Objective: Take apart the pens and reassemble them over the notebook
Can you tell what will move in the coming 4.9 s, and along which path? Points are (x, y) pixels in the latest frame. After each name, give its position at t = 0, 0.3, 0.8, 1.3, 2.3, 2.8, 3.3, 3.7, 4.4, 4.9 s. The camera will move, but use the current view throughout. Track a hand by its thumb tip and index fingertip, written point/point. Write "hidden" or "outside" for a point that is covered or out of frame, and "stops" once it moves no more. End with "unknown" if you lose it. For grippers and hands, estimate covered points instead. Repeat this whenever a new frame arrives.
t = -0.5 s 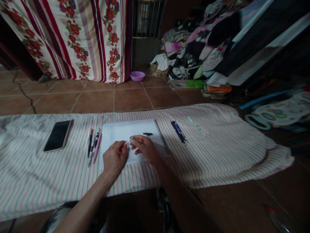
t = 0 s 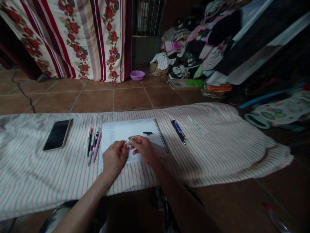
left hand: (125, 145)/(126, 144) (125, 146)/(125, 144) (124, 146)/(125, 144) (124, 146)/(125, 144) (122, 146)/(124, 146) (121, 147)/(123, 146) (120, 147)/(121, 146) stops
right hand: (129, 141)/(129, 140) (129, 141)/(129, 140) (128, 142)/(128, 140) (129, 142)/(128, 140) (128, 142)/(128, 141) (129, 142)/(129, 141) (133, 140)/(132, 139) (133, 140)/(132, 140) (136, 141)/(134, 140) (132, 147)/(131, 148)

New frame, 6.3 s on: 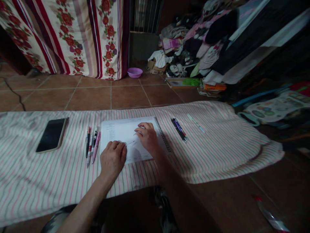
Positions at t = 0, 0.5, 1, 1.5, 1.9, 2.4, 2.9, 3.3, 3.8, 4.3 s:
red pen barrel: (126, 144) (130, 143) (133, 142) (132, 143) (132, 144) (131, 145) (131, 144) (130, 141) (129, 142) (126, 143)
left hand: (126, 147)/(126, 146) (132, 146)/(132, 145) (133, 146)/(132, 145) (132, 146)/(131, 145) (132, 147)/(130, 146) (129, 147)/(128, 146) (129, 146)/(128, 146) (128, 144)/(128, 144) (126, 144)/(127, 144) (125, 145)/(125, 142)
right hand: (137, 132)/(134, 131) (143, 131)/(141, 130) (154, 138)/(150, 136) (154, 139)/(151, 138) (152, 129)/(149, 129) (146, 129)/(143, 129) (146, 129)/(143, 130) (147, 125)/(145, 124) (130, 139)/(130, 145) (132, 138)/(132, 142)

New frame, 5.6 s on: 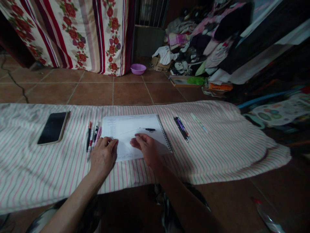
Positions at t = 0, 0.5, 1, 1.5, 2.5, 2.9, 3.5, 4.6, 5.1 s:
left hand: (117, 145)/(117, 141) (119, 144)/(118, 141) (122, 145)/(121, 142) (118, 138)/(115, 136) (117, 139)/(114, 131) (116, 137)/(113, 131) (114, 136)/(111, 130) (115, 136)/(111, 131) (116, 138)/(112, 134)
right hand: (135, 135)/(135, 136) (129, 139)/(124, 136) (123, 144)/(120, 142) (125, 141)/(123, 139) (122, 142)/(121, 141) (122, 143)/(121, 141) (121, 144)/(121, 142) (125, 139)/(127, 138) (126, 138)/(127, 137)

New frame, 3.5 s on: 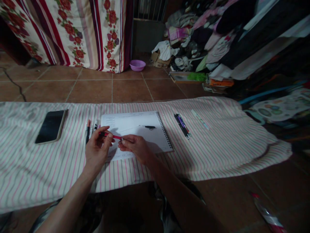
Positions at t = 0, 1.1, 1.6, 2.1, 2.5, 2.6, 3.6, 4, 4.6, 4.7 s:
red pen barrel: (113, 136) (113, 138) (114, 136) (119, 142) stops
left hand: (113, 135)/(110, 128) (114, 134)/(110, 129) (115, 137)/(110, 132) (117, 142)/(118, 138) (118, 145)/(121, 139) (116, 145)/(121, 139) (117, 144)/(122, 138) (117, 144)/(122, 138) (121, 143)/(122, 140) (120, 143)/(122, 140)
right hand: (120, 142)/(120, 140) (124, 137)/(126, 136) (126, 136)/(126, 135) (129, 135)/(128, 133) (128, 135)/(127, 134) (128, 135)/(127, 134) (126, 137)/(126, 135) (125, 138)/(125, 137) (123, 141)/(123, 139) (123, 141)/(123, 139)

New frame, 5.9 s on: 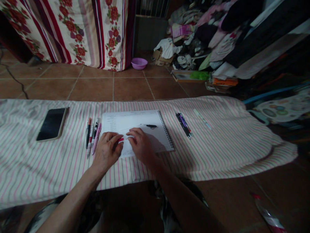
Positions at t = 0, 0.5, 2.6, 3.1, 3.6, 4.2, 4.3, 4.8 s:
left hand: (121, 142)/(124, 136) (115, 132)/(114, 135) unknown
right hand: (130, 137)/(126, 135) (130, 133)/(130, 136) (135, 138)/(129, 135) (140, 139)/(133, 135) (141, 136)/(137, 132) (132, 136)/(129, 133) (132, 135)/(129, 134) (137, 127)/(133, 124)

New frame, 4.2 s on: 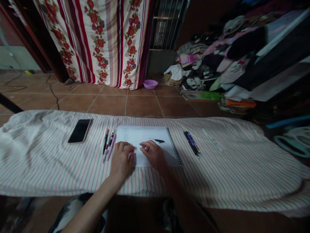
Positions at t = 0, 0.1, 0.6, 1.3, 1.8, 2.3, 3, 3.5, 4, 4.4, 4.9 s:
thin pen ink refill: (141, 142) (141, 142) (141, 142) (141, 142) (141, 142) (141, 140) (141, 140) (141, 140) (140, 136) (145, 137) (147, 142)
left hand: (131, 152)/(135, 148) (131, 151)/(134, 147) (131, 152)/(133, 148) (132, 151)/(133, 147) (132, 151)/(133, 148) (132, 149)/(132, 146) (130, 145)/(133, 144) (131, 143)/(136, 140) (132, 139)/(133, 139) (135, 141)/(137, 141) (132, 149)/(133, 145)
right hand: (142, 148)/(139, 146) (142, 147)/(139, 146) (146, 140)/(143, 137) (151, 139)/(147, 136) (150, 140)/(146, 137) (147, 141)/(145, 141) (148, 139)/(146, 141) (148, 139)/(147, 140) (145, 138)/(143, 139) (142, 138)/(140, 142) (145, 140)/(144, 146)

